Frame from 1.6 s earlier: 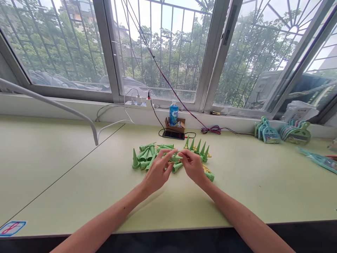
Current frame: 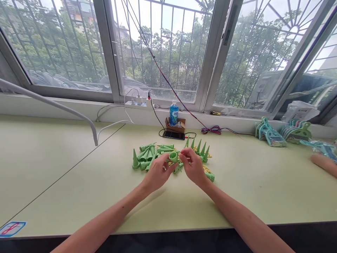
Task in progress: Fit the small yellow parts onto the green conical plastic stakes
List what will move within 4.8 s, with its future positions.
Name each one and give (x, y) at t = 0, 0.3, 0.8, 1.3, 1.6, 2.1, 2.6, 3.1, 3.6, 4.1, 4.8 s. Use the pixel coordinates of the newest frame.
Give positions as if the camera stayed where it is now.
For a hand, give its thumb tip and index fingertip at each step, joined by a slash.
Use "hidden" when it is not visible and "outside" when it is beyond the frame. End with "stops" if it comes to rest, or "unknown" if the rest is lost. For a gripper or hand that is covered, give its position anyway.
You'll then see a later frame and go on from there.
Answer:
green conical plastic stake: (174, 160) (176, 155) (175, 160) (174, 156) (174, 157) (178, 156) (176, 159) (178, 165) (176, 162) (176, 156) (174, 159)
left hand: (179, 163)/(172, 165) (173, 153)/(177, 169) (173, 153)/(181, 170) (180, 164)/(176, 167) (179, 166)/(178, 165) (177, 160)/(174, 157) (173, 154)/(177, 170) (178, 163)/(172, 168) (178, 165)/(174, 161) (171, 151)/(177, 171) (172, 153)/(182, 172)

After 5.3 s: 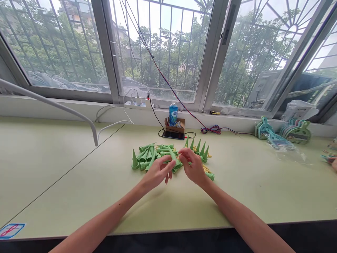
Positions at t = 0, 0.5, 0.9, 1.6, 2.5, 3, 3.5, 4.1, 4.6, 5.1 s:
green conical plastic stake: (173, 156) (173, 155) (174, 158) (175, 156) (177, 165) (177, 164) (176, 164) (173, 167) (174, 170) (174, 171)
left hand: (178, 161)/(175, 167) (178, 165)/(177, 163) (176, 166)/(178, 161) (173, 154)/(172, 159) (177, 162)/(172, 160) (177, 164)/(173, 160) (178, 164)/(174, 156) (175, 158)/(173, 155) (177, 161)/(179, 157) (177, 165)/(180, 155)
right hand: (180, 155)/(179, 156) (180, 156)/(178, 157) (179, 156)/(179, 157) (181, 154)/(181, 153) (179, 157)/(178, 156) (179, 156)/(178, 156) (179, 156)/(178, 157) (177, 158)/(177, 159) (175, 160)/(175, 163) (175, 161)/(175, 164)

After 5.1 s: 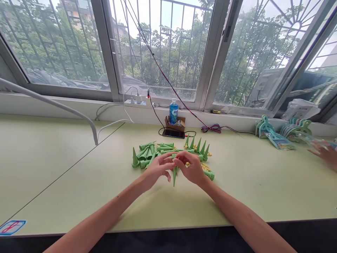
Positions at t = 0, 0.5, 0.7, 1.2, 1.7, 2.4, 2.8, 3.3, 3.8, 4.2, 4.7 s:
green conical plastic stake: (174, 169) (174, 169) (173, 169) (174, 169) (173, 169) (174, 169) (174, 169) (172, 169) (173, 180) (171, 181) (169, 178)
small yellow valve body: (176, 160) (174, 163) (174, 164) (176, 162) (176, 162) (177, 161) (175, 162) (178, 166) (178, 173) (176, 175) (173, 171)
left hand: (177, 163)/(180, 153) (180, 167)/(181, 153) (181, 167)/(180, 152) (181, 166)/(180, 153) (180, 166)/(180, 153) (174, 169)/(181, 152) (180, 167)/(180, 154) (180, 168)/(178, 159) (181, 179)/(174, 171) (177, 178)/(168, 175) (174, 173)/(167, 169)
right hand: (175, 160)/(176, 162) (174, 161)/(176, 162) (174, 161)/(176, 162) (175, 159)/(176, 162) (175, 159)/(175, 161) (175, 159)/(176, 161) (175, 160)/(176, 162) (184, 150)/(185, 158) (186, 158)/(188, 162) (187, 163)/(188, 164) (188, 163)/(188, 165)

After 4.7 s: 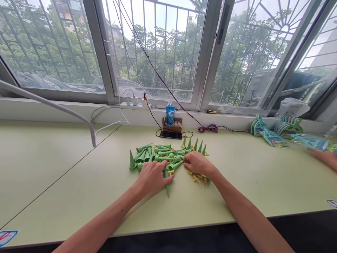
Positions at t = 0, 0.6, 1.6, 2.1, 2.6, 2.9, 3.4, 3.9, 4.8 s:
green conical plastic stake: (167, 180) (168, 181) (168, 181) (168, 181) (169, 182) (165, 183) (165, 174) stops
small yellow valve body: (171, 172) (173, 176) (173, 176) (173, 176) (173, 176) (171, 176) (168, 166) stops
small yellow valve plug: (184, 162) (179, 159) (173, 162) (173, 161) (174, 156) (174, 156) (174, 157) (173, 160) (171, 163)
left hand: (172, 175)/(165, 170) (172, 164)/(169, 166) (171, 166)/(172, 172) (170, 164)/(170, 167) (170, 168)/(169, 170) (169, 167)/(169, 171) (167, 159)/(163, 166) stops
right hand: (185, 164)/(186, 166) (181, 159)/(182, 161) (175, 162)/(173, 163) (175, 159)/(176, 161) (176, 157)/(173, 158) (175, 157)/(173, 160) (176, 159)/(175, 163) (174, 162)/(174, 165) (172, 165)/(171, 165)

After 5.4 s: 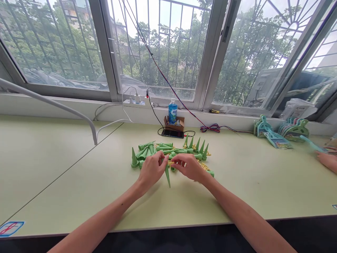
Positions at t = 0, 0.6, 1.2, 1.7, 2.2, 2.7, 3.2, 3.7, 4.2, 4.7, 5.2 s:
right hand: (171, 165)/(171, 165) (172, 163)/(174, 167) (172, 162)/(180, 170) (173, 164)/(176, 169) (173, 161)/(180, 169) (173, 165)/(175, 167) (173, 163)/(180, 169) (173, 165)/(173, 165) (173, 162)/(180, 170) (173, 164)/(176, 168) (173, 165)/(174, 166)

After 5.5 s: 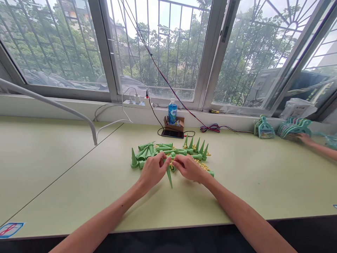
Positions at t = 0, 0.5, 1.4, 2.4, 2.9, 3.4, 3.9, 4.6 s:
left hand: (171, 158)/(166, 165) (177, 167)/(168, 163) (173, 166)/(167, 163) stops

